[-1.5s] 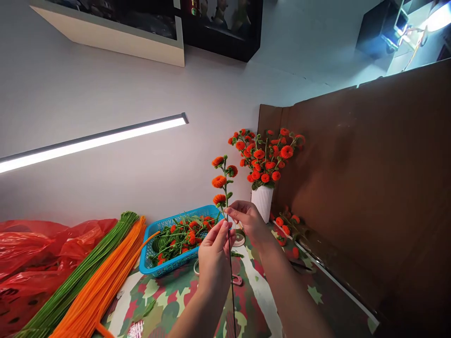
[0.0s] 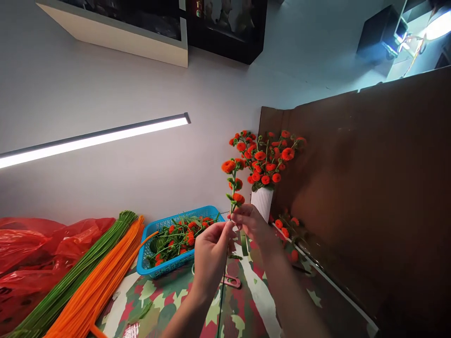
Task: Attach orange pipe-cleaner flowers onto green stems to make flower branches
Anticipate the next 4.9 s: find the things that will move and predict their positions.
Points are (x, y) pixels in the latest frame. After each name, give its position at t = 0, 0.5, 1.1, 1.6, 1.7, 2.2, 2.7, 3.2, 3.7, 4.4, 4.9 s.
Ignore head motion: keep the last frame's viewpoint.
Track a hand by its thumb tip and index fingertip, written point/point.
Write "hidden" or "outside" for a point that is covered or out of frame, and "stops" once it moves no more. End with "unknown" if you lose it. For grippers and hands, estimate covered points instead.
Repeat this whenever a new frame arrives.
orange flower branch on long green stem: (231, 214) (229, 217) (224, 213) (222, 214) (221, 213) (224, 212) (214, 219) (217, 219) (221, 214) (224, 212) (225, 212)
roll of green floral tape: (237, 246) (237, 250) (232, 250) (230, 239) (232, 235) (234, 235) (224, 247) (229, 244) (228, 243) (231, 241) (233, 238)
left hand: (236, 221)/(236, 231) (229, 220)/(229, 230) (221, 218)/(224, 225) (227, 219)/(226, 226) (225, 218)/(225, 225) (227, 219)/(227, 228) (214, 216)/(211, 209) (219, 220)/(215, 220) (222, 217)/(224, 227) (226, 220)/(227, 226) (226, 221)/(226, 229)
right hand: (231, 216)/(233, 217) (229, 219)/(226, 221) (226, 214)/(218, 214) (222, 213)/(224, 216) (221, 211)/(221, 216) (223, 213)/(225, 215) (208, 229)/(213, 230) (213, 222)/(218, 225) (223, 215)/(221, 220) (224, 213)/(220, 216) (225, 214)/(226, 219)

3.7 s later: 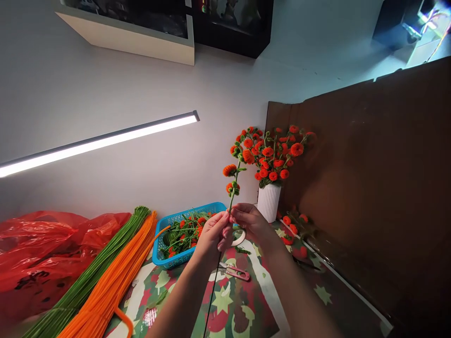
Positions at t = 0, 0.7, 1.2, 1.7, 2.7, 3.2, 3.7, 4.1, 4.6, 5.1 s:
orange flower branch on long green stem: (230, 208) (233, 207) (234, 207) (239, 208) (348, 209) (228, 209) (221, 214) (219, 216) (215, 216) (213, 216)
roll of green floral tape: (237, 237) (240, 235) (242, 232) (246, 231) (324, 238) (238, 236) (227, 242) (228, 238) (231, 239) (227, 245)
single orange pipe-cleaner flower: hidden hidden hidden hidden hidden (211, 196) (215, 204) (215, 204) (211, 197) (219, 202)
left hand: (231, 211)/(233, 221) (235, 215)/(236, 221) (235, 215)/(235, 224) (188, 213)/(188, 215) (281, 246)/(283, 252) (213, 212)/(215, 213) (219, 220)/(216, 218) (220, 222)/(218, 219) (217, 222)/(213, 218) (216, 221)/(212, 220)
right hand: (231, 210)/(230, 215) (233, 208)/(229, 211) (233, 209)/(234, 214) (238, 210)/(239, 214) (345, 208)/(334, 213) (227, 214)/(229, 217) (219, 216)/(220, 220) (218, 219)/(221, 220) (215, 217)/(216, 221) (214, 220)/(212, 217)

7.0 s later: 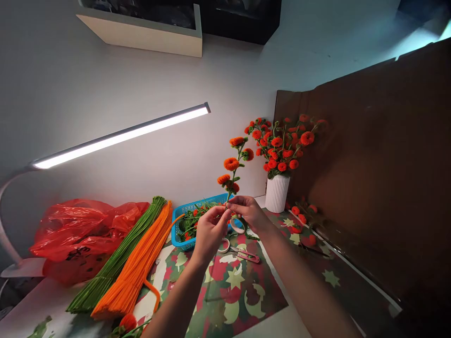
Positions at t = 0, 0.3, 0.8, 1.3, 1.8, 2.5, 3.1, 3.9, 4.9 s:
orange flower branch on long green stem: (228, 200) (225, 200) (229, 202) (227, 202) (219, 208) (220, 209) (222, 208) (232, 205) (233, 210)
roll of green floral tape: (237, 224) (234, 227) (238, 223) (237, 225) (230, 233) (232, 236) (234, 233) (238, 231) (242, 229)
single orange pipe-cleaner flower: (233, 188) (233, 187) (233, 187) (227, 186) (212, 198) (212, 198) (209, 203) (225, 189) (232, 195)
left hand: (231, 210)/(230, 214) (226, 208)/(227, 217) (230, 210)/(231, 216) (231, 209)/(230, 216) (221, 210)/(224, 212) (220, 208)/(219, 201) (221, 208)/(219, 209) (231, 213)/(233, 220) (232, 221)/(235, 225)
right hand: (226, 204)/(228, 205) (226, 204)/(223, 205) (227, 203)/(227, 205) (227, 204)/(228, 208) (221, 214)/(222, 220) (222, 214)/(225, 219) (223, 212)/(224, 217) (232, 210)/(229, 214) (232, 213)/(234, 216)

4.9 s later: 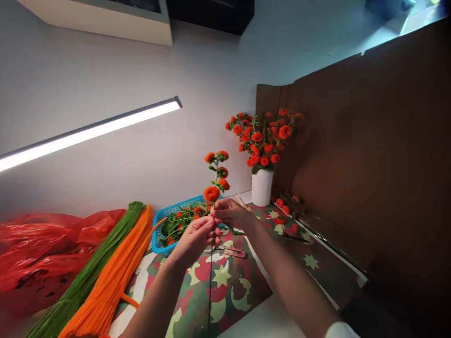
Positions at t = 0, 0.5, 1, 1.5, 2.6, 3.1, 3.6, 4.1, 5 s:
orange flower branch on long green stem: (214, 210) (209, 204) (230, 196) (219, 201) (196, 218) (210, 211) (209, 209) (203, 213) (202, 209)
roll of green floral tape: (223, 228) (234, 240) (239, 220) (232, 219) (206, 245) (225, 228) (223, 225) (215, 231) (215, 231)
single orange pipe-cleaner flower: (211, 194) (196, 211) (222, 181) (209, 189) (195, 207) (212, 192) (214, 189) (209, 193) (210, 192)
left hand: (213, 221)/(217, 225) (272, 237)/(273, 230) (268, 225)/(263, 226) (227, 232)/(227, 234) (195, 213)/(204, 213) (226, 255)/(228, 258) (207, 217)/(209, 217) (205, 219)/(201, 215) (206, 221)/(203, 214)
right hand: (211, 214)/(215, 216) (218, 247)/(216, 231) (233, 207)/(233, 205) (212, 205)/(222, 207) (193, 226)/(198, 228) (207, 213)/(214, 216) (207, 208)/(214, 214) (198, 213)/(205, 219) (197, 212)/(200, 217)

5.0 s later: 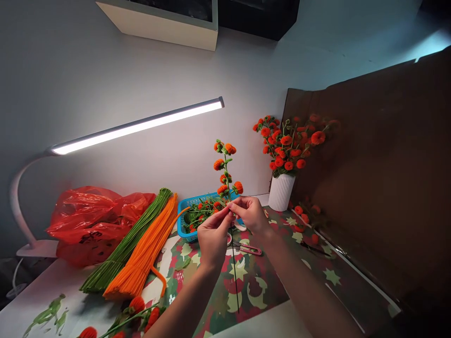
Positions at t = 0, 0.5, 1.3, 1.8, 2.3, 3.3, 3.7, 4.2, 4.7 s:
orange flower branch on long green stem: (230, 202) (238, 205) (237, 202) (237, 202) (228, 209) (227, 215) (227, 216) (227, 215) (235, 205)
single orange pipe-cleaner flower: (223, 191) (248, 189) (245, 190) (245, 187) (226, 195) (221, 201) (217, 204) (223, 196) (228, 189)
left hand: (234, 214)/(229, 207) (237, 214)/(236, 208) (237, 211)/(238, 221) (236, 213)/(235, 221) (230, 208)/(225, 203) (221, 210)/(221, 194) (218, 209)/(224, 203) (219, 209)/(222, 203) (241, 215)/(236, 217)
right hand: (227, 204)/(228, 209) (237, 206)/(239, 212) (237, 207)/(238, 213) (235, 205)/(237, 215) (226, 214)/(229, 217) (225, 218)/(231, 222) (225, 220)/(229, 222) (225, 217)/(230, 221) (231, 203)/(237, 210)

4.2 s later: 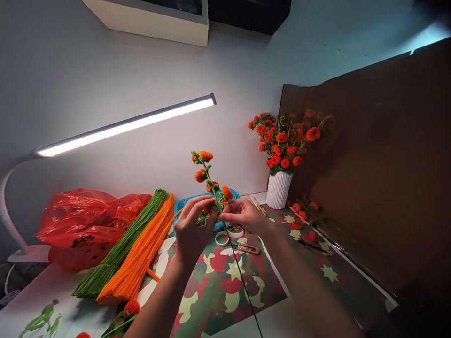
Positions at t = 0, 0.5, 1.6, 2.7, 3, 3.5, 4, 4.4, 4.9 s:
orange flower branch on long green stem: (221, 215) (230, 205) (231, 199) (227, 207) (226, 201) (229, 207) (235, 211) (243, 207) (252, 198)
roll of green floral tape: (235, 231) (240, 221) (244, 220) (240, 230) (239, 223) (240, 225) (244, 227) (245, 218) (256, 217)
single orange pipe-cleaner flower: (218, 196) (223, 188) (234, 181) hidden hidden hidden hidden hidden hidden
left hand: (214, 209)/(216, 203) (236, 215)/(232, 216) (233, 211)/(232, 217) (227, 210)/(227, 219) (230, 209)/(230, 218) (229, 213)/(229, 219) (233, 220)/(234, 226) (214, 219)/(213, 223) (186, 215)/(187, 214)
right hand: (219, 217)/(225, 221) (226, 203)/(233, 210) (228, 202)/(233, 210) (228, 206)/(223, 212) (223, 205)/(226, 212) (228, 205)/(228, 216) (236, 213)/(234, 219) (241, 204)/(246, 211) (250, 201)/(253, 208)

